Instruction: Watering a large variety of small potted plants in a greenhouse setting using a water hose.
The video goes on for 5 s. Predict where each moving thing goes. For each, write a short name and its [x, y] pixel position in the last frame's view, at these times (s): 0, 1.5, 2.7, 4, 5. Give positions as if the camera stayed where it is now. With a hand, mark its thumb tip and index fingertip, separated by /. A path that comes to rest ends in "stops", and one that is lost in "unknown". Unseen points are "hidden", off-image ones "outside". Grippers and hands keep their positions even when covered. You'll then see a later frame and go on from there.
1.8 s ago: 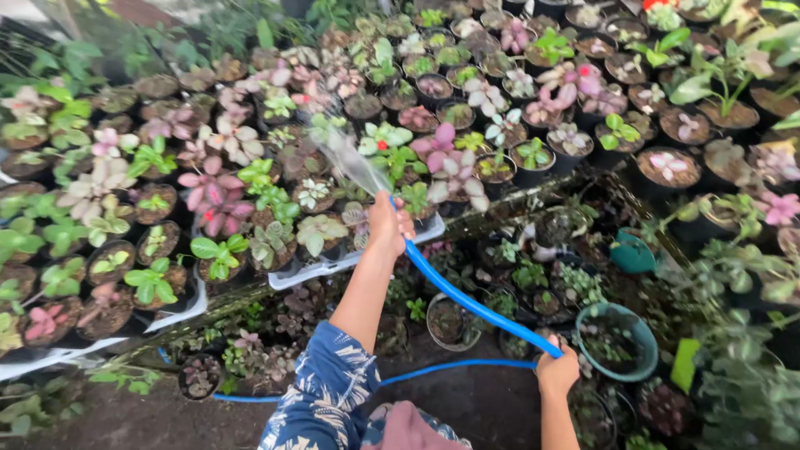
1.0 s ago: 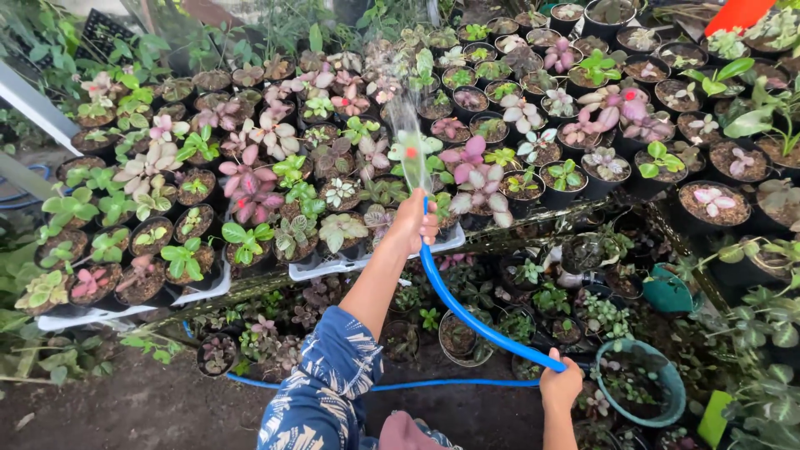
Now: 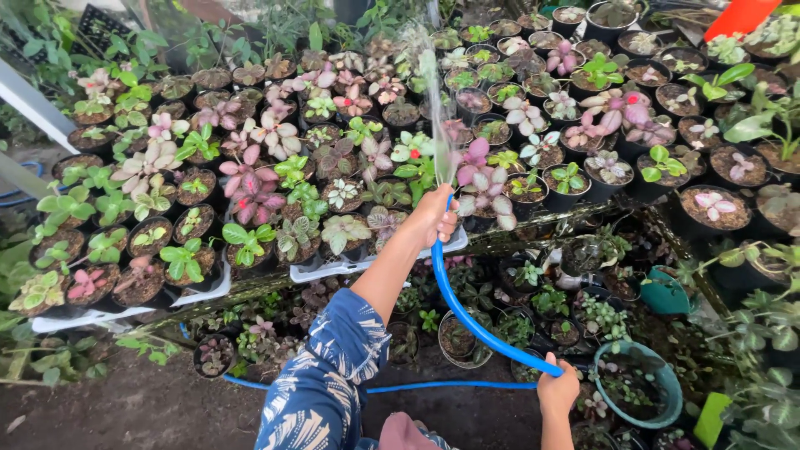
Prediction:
blue water hose: [475, 328] [508, 340] [508, 351] [446, 389] outside
left hand: [452, 190]/[455, 206] [502, 191]/[506, 213] [540, 204]/[537, 221] [374, 263]/[381, 274] [282, 395]/[281, 417]
right hand: [548, 353]/[563, 363] [582, 370]/[597, 382] [576, 372]/[593, 381] [524, 344]/[539, 345] [409, 389]/[425, 383]

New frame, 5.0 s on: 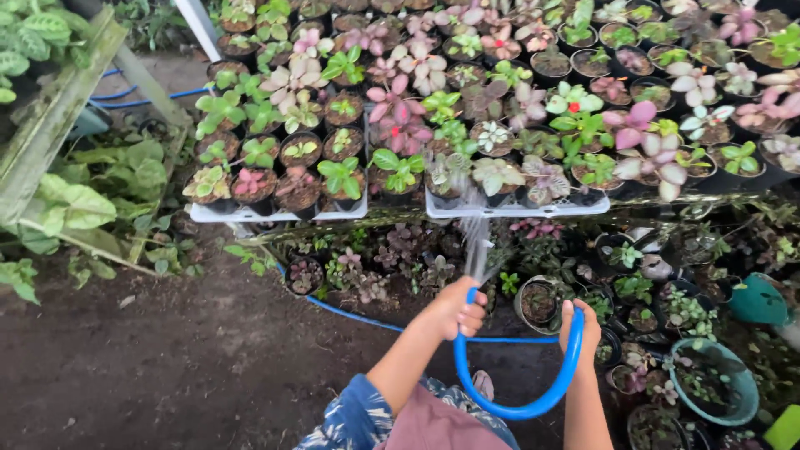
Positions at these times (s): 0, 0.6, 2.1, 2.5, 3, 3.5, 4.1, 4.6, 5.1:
blue water hose: [506, 411] [491, 380] [371, 266] [347, 232] [305, 234] [286, 242] [268, 310] [278, 337] [239, 353]
left hand: [474, 280]/[476, 298] [372, 290]/[386, 302] [257, 218]/[276, 227] [218, 192]/[239, 198] [195, 160]/[212, 175] [219, 138]/[225, 156] [254, 193]/[252, 211] [262, 203]/[261, 220] [260, 230]/[256, 246]
right hand: [567, 302]/[576, 301] [530, 304]/[541, 305] [420, 213]/[427, 218] [397, 173]/[403, 176] [370, 202]/[374, 202] [362, 218]/[369, 228] [358, 302]/[363, 314] [355, 371]/[361, 377] [298, 392]/[309, 396]

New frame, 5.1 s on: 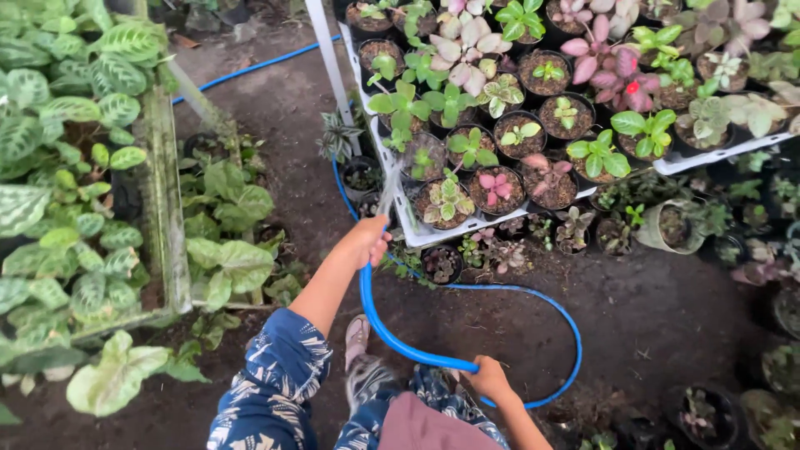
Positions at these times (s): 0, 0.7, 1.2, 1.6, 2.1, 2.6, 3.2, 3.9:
blue water hose: [402, 349] [373, 299] [354, 264] [346, 254] [328, 269] [330, 274] [352, 269] [361, 294]
left hand: [388, 219]/[388, 238] [374, 166]/[373, 186] [373, 170]/[373, 187] [384, 182]/[380, 200] [385, 210]/[377, 228] [380, 215]/[374, 230] [350, 176]/[354, 194] [371, 176]/[377, 196]
right hand: [462, 371]/[474, 372] [430, 313]/[443, 307] [423, 165]/[425, 149] [421, 167]/[422, 155] [423, 171]/[425, 158] [423, 173]/[424, 162] [435, 160]/[431, 154] [474, 144]/[468, 164]

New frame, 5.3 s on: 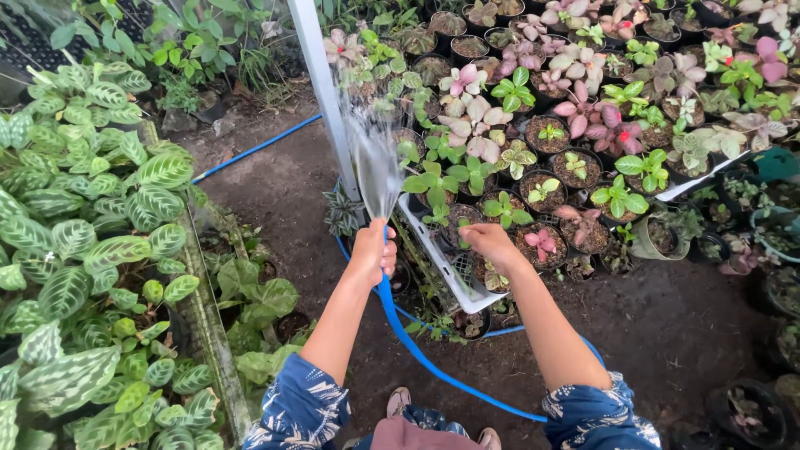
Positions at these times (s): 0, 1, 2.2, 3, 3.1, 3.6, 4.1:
blue water hose: [431, 368] [471, 387] [541, 385] [590, 388] [606, 371] [647, 428] [641, 382]
left hand: [383, 221]/[389, 235] [503, 225]/[508, 247] [576, 220]/[576, 238] [563, 264]/[566, 285] [553, 239]/[561, 258] [555, 245]/[561, 264] [570, 205]/[574, 222]
right hand: [464, 233]/[460, 230] [549, 251]/[532, 230] [534, 344]/[530, 343] [701, 388]/[698, 402] [726, 396]/[728, 408] [784, 393]/[783, 386] [778, 368]/[780, 362]

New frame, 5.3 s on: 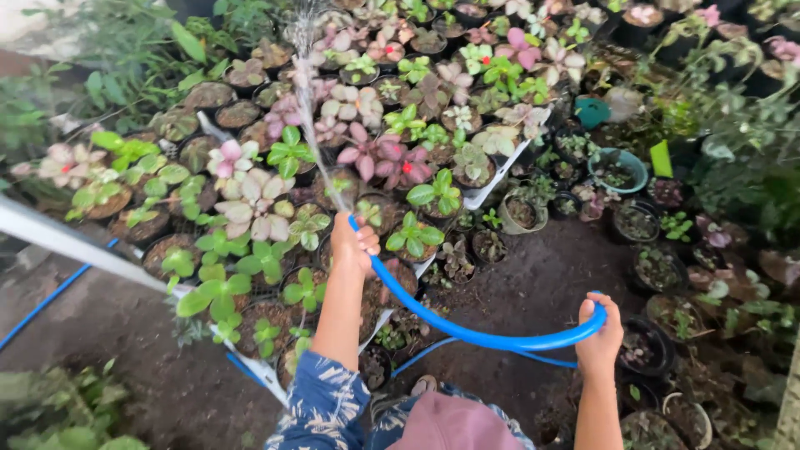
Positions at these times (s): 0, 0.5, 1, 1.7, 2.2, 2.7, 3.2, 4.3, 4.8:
blue water hose: [481, 339] [484, 427] outside outside [532, 428] [566, 376] [654, 357] [713, 224] [727, 189]
left hand: [349, 210]/[361, 219] [385, 247]/[395, 264] [437, 321]/[443, 341] [501, 275]/[500, 298] [519, 235]/[518, 255] [601, 193]/[597, 210] [736, 195]/[731, 211] [796, 120]/[789, 130] outside
right hand: [586, 302]/[589, 297] [593, 369]/[596, 361] outside outside/[663, 442] [655, 417]/[657, 409] [660, 366]/[657, 367] [753, 368]/[729, 362] [797, 219]/[763, 232] [797, 195]/[760, 212]

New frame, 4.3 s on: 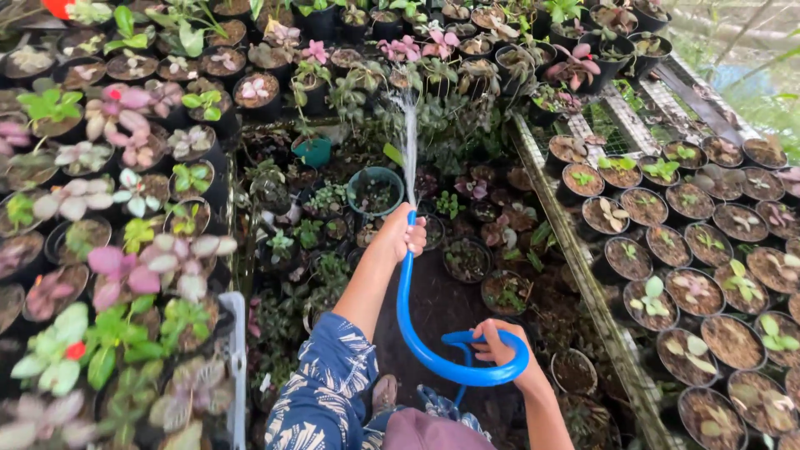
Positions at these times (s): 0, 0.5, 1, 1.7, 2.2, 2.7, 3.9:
blue water hose: [444, 368] [425, 322] [421, 323] [441, 314] [499, 333] [512, 323] [498, 325]
left hand: [414, 206]/[418, 221] [399, 173]/[402, 184] [401, 173]/[403, 186] [379, 174]/[385, 186] [484, 173]/[486, 189] [492, 163]/[494, 176] [496, 164]/[498, 178]
right hand: [486, 320]/[476, 336] [469, 294]/[460, 315] [478, 297]/[468, 314] [502, 292]/[489, 305] [558, 323]/[540, 332] [559, 323]/[541, 335] [547, 309]/[531, 321]

